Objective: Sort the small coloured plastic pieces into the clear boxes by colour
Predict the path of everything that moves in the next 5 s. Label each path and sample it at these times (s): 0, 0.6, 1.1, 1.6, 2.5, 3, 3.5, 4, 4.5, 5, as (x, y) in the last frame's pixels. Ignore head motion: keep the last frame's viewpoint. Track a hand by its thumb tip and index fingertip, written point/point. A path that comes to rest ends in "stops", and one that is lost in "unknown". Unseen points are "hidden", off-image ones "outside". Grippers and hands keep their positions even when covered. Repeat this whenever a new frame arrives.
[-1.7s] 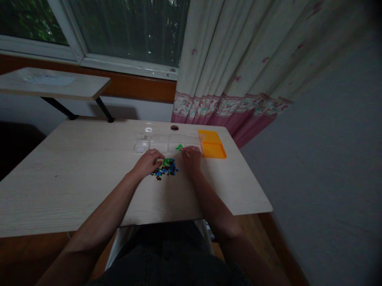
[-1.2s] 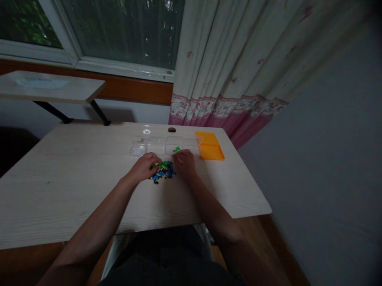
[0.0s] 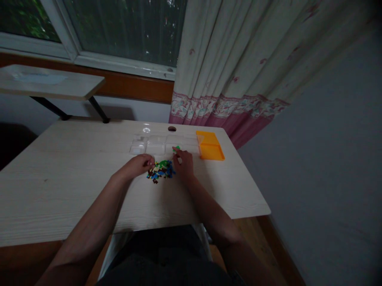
small green plastic piece: hidden (162, 158) (162, 160) (179, 148) hidden hidden hidden hidden hidden hidden
small green plastic piece: hidden hidden hidden hidden hidden hidden hidden (166, 162) (167, 158) (183, 145)
left hand: (153, 166)/(152, 167) (159, 158)/(157, 161) (163, 159)/(159, 163) (157, 155)/(160, 157) (164, 159)/(163, 160) (160, 157)/(160, 159) stops
right hand: (175, 156)/(172, 148) (167, 161)/(164, 156) (162, 162)/(162, 160) (180, 149)/(179, 149) (177, 149)/(176, 150) (166, 167)/(165, 163) (169, 164)/(167, 162) (168, 166)/(166, 164) (168, 159)/(167, 157) (184, 148)/(183, 145)

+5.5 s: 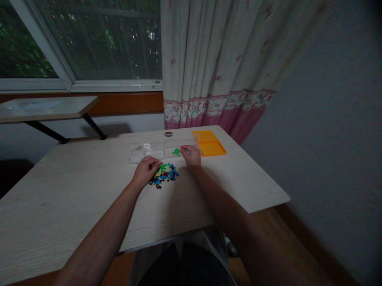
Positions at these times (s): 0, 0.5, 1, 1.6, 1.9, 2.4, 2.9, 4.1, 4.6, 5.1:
small green plastic piece: hidden hidden hidden hidden (163, 166) (166, 167) (179, 151) hidden hidden hidden
left hand: (161, 163)/(161, 165) (160, 163)/(161, 165) (161, 165)/(162, 162) (161, 163)/(161, 165) (161, 164)/(162, 165) (160, 163)/(161, 165) (162, 166)/(161, 167) (164, 171)/(162, 168) (163, 167)/(163, 169) (161, 172)/(161, 171)
right hand: (181, 149)/(180, 148) (182, 148)/(180, 148) (182, 148)/(180, 148) (165, 171)/(164, 169) (166, 171)/(163, 169) (166, 169)/(166, 169) (179, 151)/(178, 152) stops

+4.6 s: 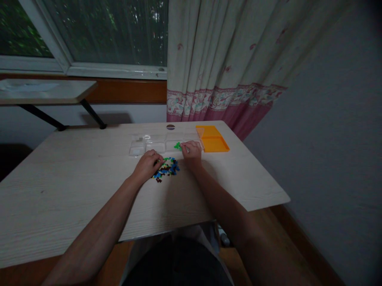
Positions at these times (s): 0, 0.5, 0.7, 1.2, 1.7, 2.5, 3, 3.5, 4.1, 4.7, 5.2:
small green plastic piece: hidden hidden hidden (163, 156) (162, 157) (182, 144) hidden hidden hidden hidden hidden
left hand: (164, 161)/(163, 162) (161, 165)/(162, 164) (163, 164)/(162, 163) (162, 154)/(160, 159) (163, 155)/(161, 162) (160, 164)/(165, 162) (161, 165)/(165, 163) (161, 164)/(164, 162) (153, 163)/(156, 160) (145, 167)/(146, 165) (151, 170)/(151, 167)
right hand: (182, 145)/(180, 145) (181, 145)/(180, 145) (180, 146)/(179, 146) (163, 160)/(162, 156) (164, 159)/(164, 159) (183, 143)/(183, 143) (180, 145)/(179, 144) (166, 165)/(166, 164) (170, 156)/(170, 157) (178, 148)/(177, 148) (177, 148)/(176, 149)

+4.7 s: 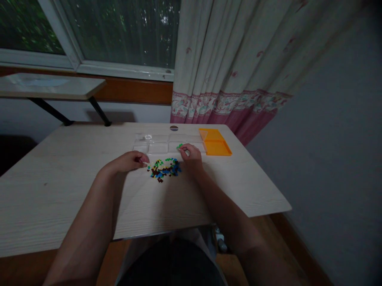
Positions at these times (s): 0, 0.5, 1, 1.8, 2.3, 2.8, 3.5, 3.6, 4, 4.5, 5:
small green plastic piece: hidden hidden hidden hidden (155, 157) (165, 155) stops
left hand: (147, 166)/(148, 165) (152, 169)/(153, 166) (154, 169)/(156, 165) (154, 165)/(151, 164) (157, 159)/(155, 161) (165, 158)/(165, 155) (164, 158)/(165, 159) stops
right hand: (180, 149)/(179, 149) (180, 149)/(179, 150) (179, 150)/(178, 150) (181, 149)/(180, 149) (181, 150)/(180, 150) (170, 157)/(168, 154) (168, 160)/(164, 158) stops

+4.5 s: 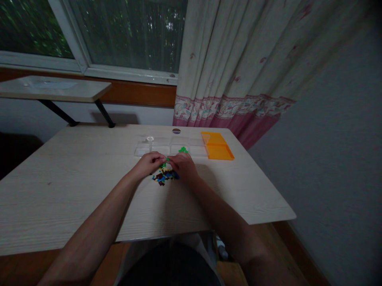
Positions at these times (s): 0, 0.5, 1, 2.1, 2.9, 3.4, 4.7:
small green plastic piece: (168, 160) (167, 160) (168, 160) (173, 155) (169, 155) hidden (186, 150)
left hand: (166, 160)/(166, 161) (166, 160)/(166, 161) (166, 159)/(166, 160) (166, 160)/(166, 158) (165, 156)/(166, 153) (165, 158)/(168, 155) (156, 165)/(159, 164)
right hand: (168, 162)/(167, 158) (169, 162)/(167, 160) (170, 161)/(168, 159) (176, 154)/(174, 154) (171, 157)/(169, 155) (167, 160)/(167, 159) (188, 150)/(186, 150)

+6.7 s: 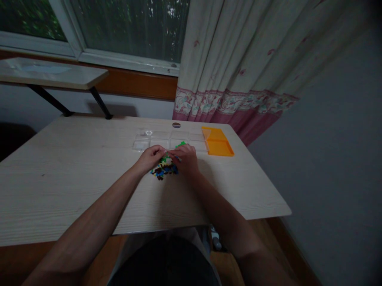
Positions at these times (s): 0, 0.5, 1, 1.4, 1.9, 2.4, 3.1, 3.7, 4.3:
small green plastic piece: (167, 153) (167, 153) (186, 144) hidden hidden hidden hidden hidden hidden
left hand: (167, 151)/(165, 155) (167, 152)/(165, 156) (157, 144)/(156, 147) (159, 146)/(158, 148) (161, 152)/(161, 153) (156, 161)/(161, 159) (159, 161)/(159, 160) (166, 155)/(164, 156) (165, 152)/(165, 154)
right hand: (169, 154)/(168, 153) (170, 154)/(168, 154) (189, 144)/(187, 144) (188, 145)/(186, 145) (188, 145)/(186, 144) (186, 145)/(184, 144) (177, 148)/(175, 148) (164, 158)/(162, 153) (168, 154)/(168, 154)

